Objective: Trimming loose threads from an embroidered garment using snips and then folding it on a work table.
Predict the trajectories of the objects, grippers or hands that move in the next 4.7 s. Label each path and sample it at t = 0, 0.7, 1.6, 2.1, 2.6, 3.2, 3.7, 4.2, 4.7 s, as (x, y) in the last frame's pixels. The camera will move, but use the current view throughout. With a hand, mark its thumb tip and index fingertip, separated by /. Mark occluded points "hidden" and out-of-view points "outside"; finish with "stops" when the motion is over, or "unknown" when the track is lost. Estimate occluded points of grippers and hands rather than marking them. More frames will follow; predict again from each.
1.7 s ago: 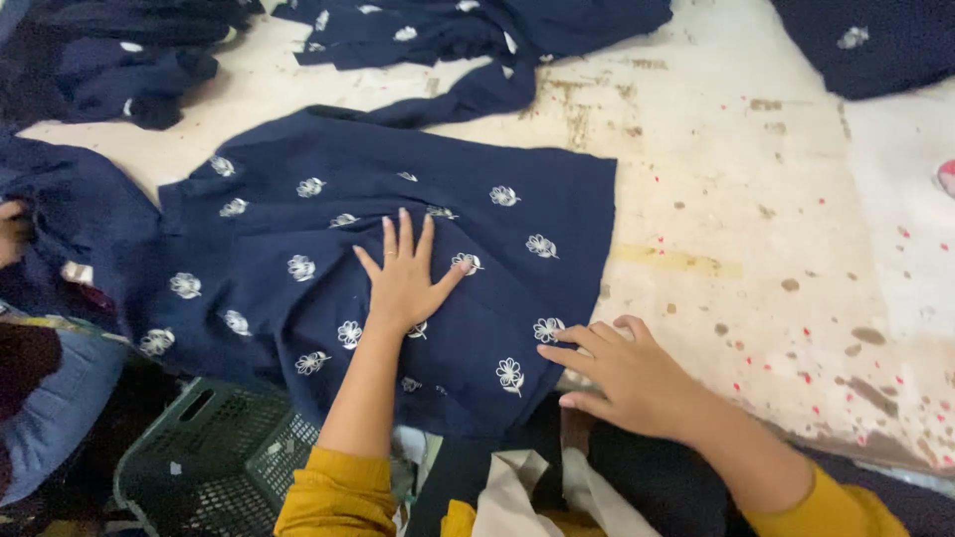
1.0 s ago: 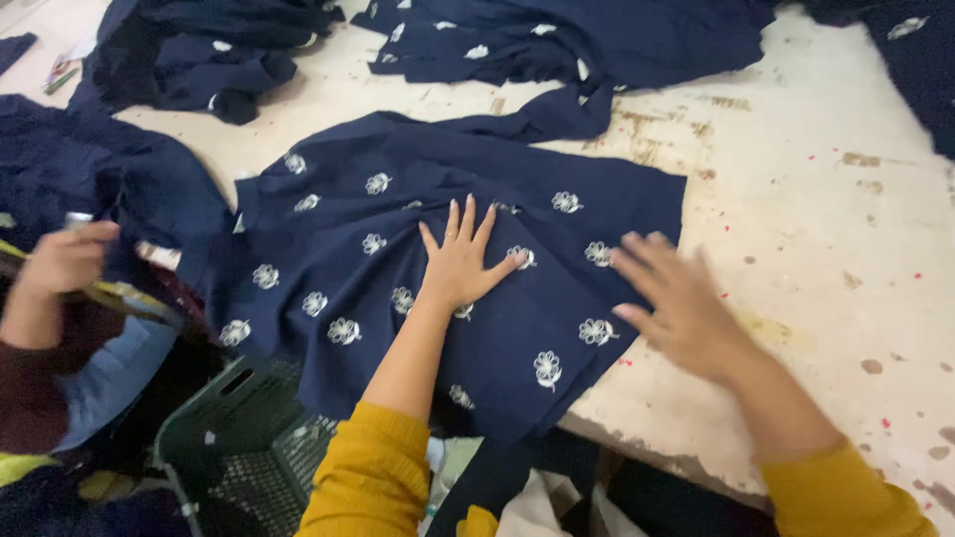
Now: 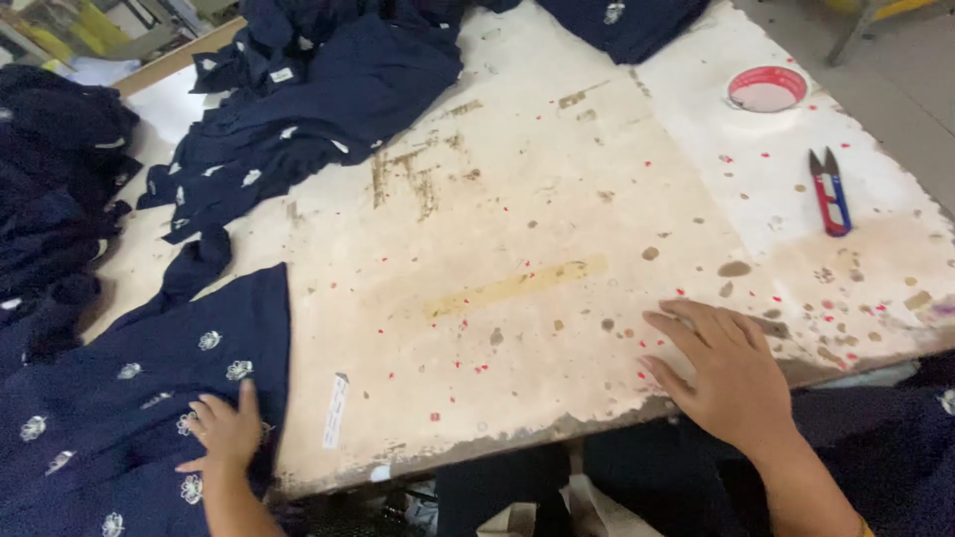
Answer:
navy shirt with white embroidered flowers: (134, 403) (116, 486) stops
navy shirt with white embroidered flowers: (328, 107) (328, 107) (328, 107) (332, 96) (321, 115) (314, 130) (402, 276) (440, 330) (598, 314)
left hand: (246, 378)/(202, 398) (416, 166)/(394, 146) (429, 130)/(397, 103) (426, 136)/(403, 127) (389, 177)/(375, 184) (401, 188)/(396, 185) (641, 367)/(629, 354) (424, 372)/(387, 294) (403, 319)/(394, 279)
right hand: (647, 361)/(648, 318) (560, 278)/(552, 245) (555, 268)/(546, 237) (553, 265)/(545, 235) (559, 272)/(551, 240) (555, 273)/(549, 239) (572, 270)/(556, 221) (589, 368)/(562, 326) unknown

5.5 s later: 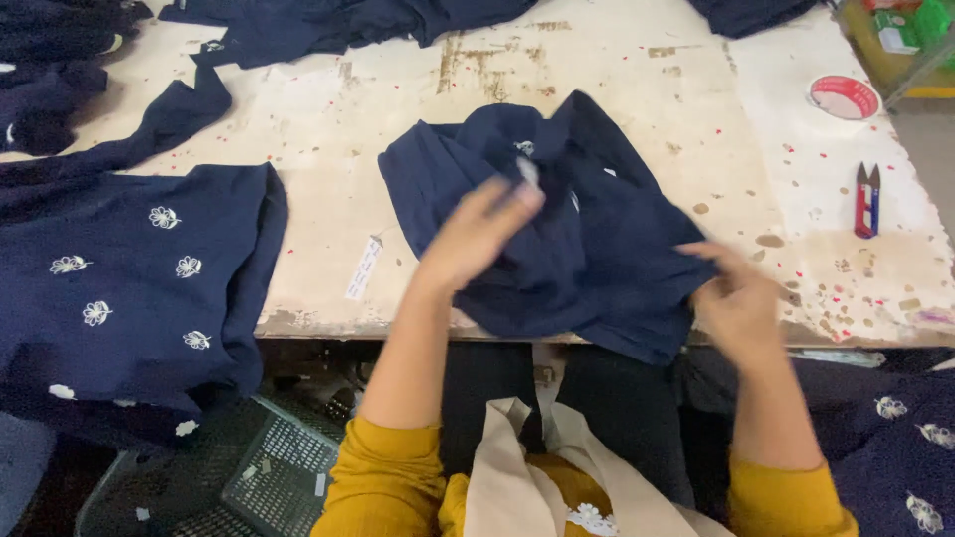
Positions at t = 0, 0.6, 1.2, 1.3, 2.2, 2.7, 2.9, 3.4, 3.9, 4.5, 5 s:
navy shirt with white embroidered flowers: (104, 291) (104, 291) (104, 291) (104, 291) (104, 291) (329, 161) (389, 161) (460, 177) (492, 174) (416, 200) (480, 245)
navy shirt with white embroidered flowers: (552, 231) (555, 229) (554, 202) (556, 190) (568, 209) (638, 109) outside (633, 0) stops
left hand: (535, 190)/(504, 186) (395, 233)/(372, 235) (402, 209)/(391, 189) (377, 190)/(370, 205) (478, 234)/(470, 199) (428, 220)/(409, 187) (474, 243)/(487, 216) (489, 263)/(494, 238) (450, 267)/(432, 200) (354, 209)/(355, 198) (496, 128)/(498, 165)
right hand: (700, 284)/(690, 248) (669, 201)/(668, 190) (656, 146)/(643, 138) (701, 139)/(688, 129) (568, 289)/(557, 202) (704, 63)/(690, 43) outside (648, 141)/(635, 123) (730, 162)/(717, 150) (550, 288)/(534, 250) (713, 242)/(687, 260)

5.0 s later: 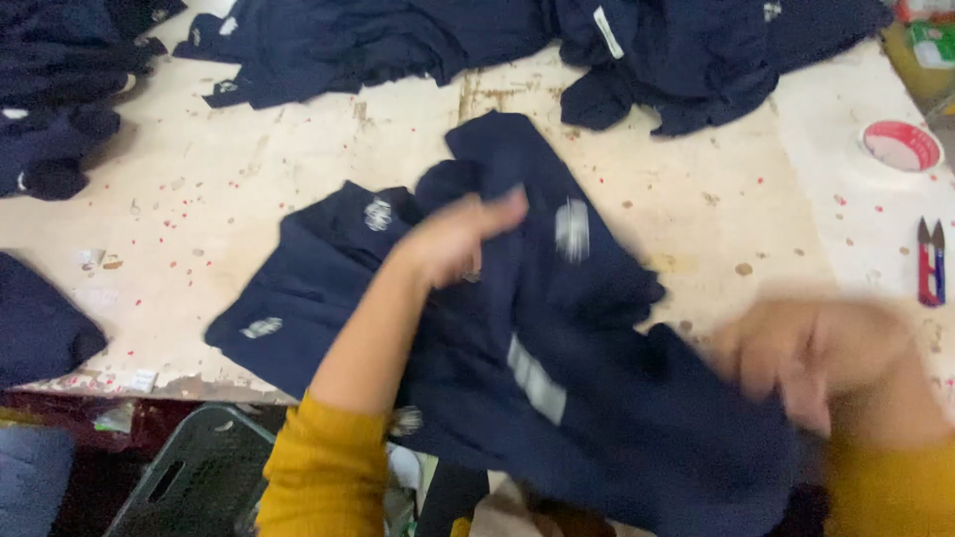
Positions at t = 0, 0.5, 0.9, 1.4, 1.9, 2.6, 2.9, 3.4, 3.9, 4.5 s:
navy shirt with white embroidered flowers: (500, 328) (565, 151) (580, 225) (528, 201) (496, 221) (484, 198) (485, 202) (462, 215) (486, 204) (486, 203)
left hand: (516, 193)/(518, 228) (290, 237)/(283, 217) (393, 274)/(386, 259) (386, 243)/(381, 223) (498, 271)/(496, 229) (499, 297)/(489, 236) (492, 304)/(481, 234) (457, 303)/(447, 235) (330, 323)/(353, 293) (489, 300)/(487, 271)

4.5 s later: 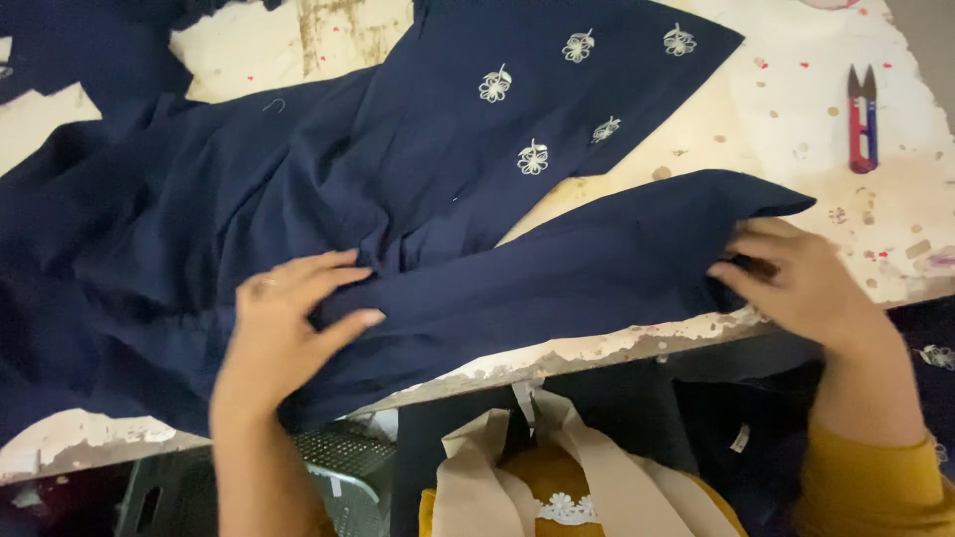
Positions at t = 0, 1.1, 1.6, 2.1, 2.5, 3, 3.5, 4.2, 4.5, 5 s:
navy shirt with white embroidered flowers: (306, 216) (315, 214) (316, 208) (324, 206) (336, 201) (351, 194) (358, 189) (353, 193) (359, 193) (370, 192)
left hand: (372, 314)/(361, 280) (339, 351)/(321, 298) (321, 354)/(268, 289) (403, 382)/(372, 289) (401, 382)/(371, 290) (397, 383)/(368, 290) (395, 384)/(367, 290) (393, 384)/(367, 289) (395, 376)/(369, 289) (783, 307)/(796, 195)
right hand: (718, 274)/(718, 258) (759, 202)/(762, 189) (903, 165)/(867, 161) (914, 215)/(879, 213) (814, 205)/(805, 213) (844, 293)/(797, 209) (866, 227)/(818, 234) (834, 232)/(857, 239) (836, 233)/(866, 213) (847, 272)/(898, 216)

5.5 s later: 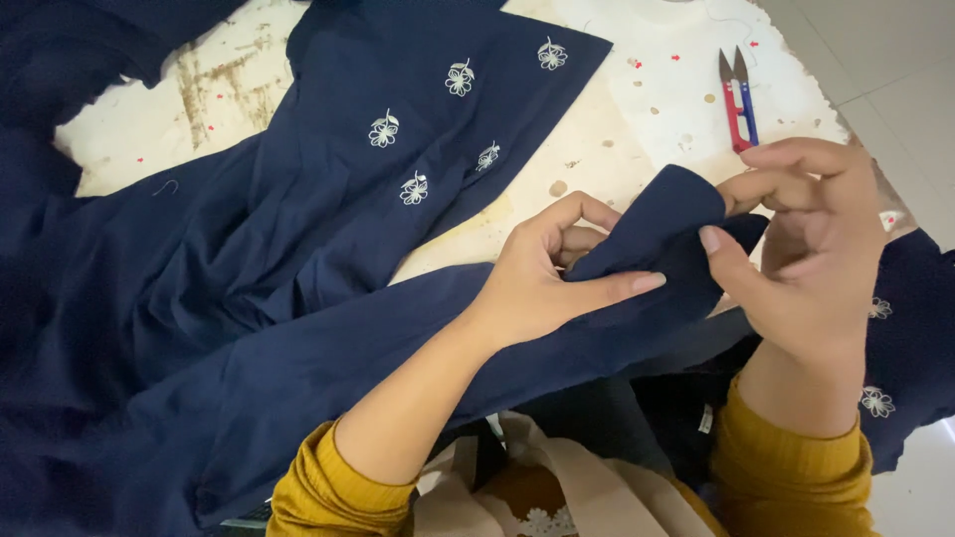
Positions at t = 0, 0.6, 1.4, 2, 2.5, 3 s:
navy shirt with white embroidered flowers: (231, 268) (231, 271) (233, 279) (272, 291) (277, 298) (287, 302)
left hand: (649, 284)/(626, 247) (568, 287)/(599, 308) (603, 245)/(622, 243) (184, 472)/(115, 420) (300, 460)/(240, 400) (295, 485)/(253, 419)
right hand: (709, 225)/(757, 165) (693, 319)/(677, 321) (698, 256)/(723, 228) (676, 186)/(637, 179) (469, 331)/(405, 311) (454, 272)/(407, 226)

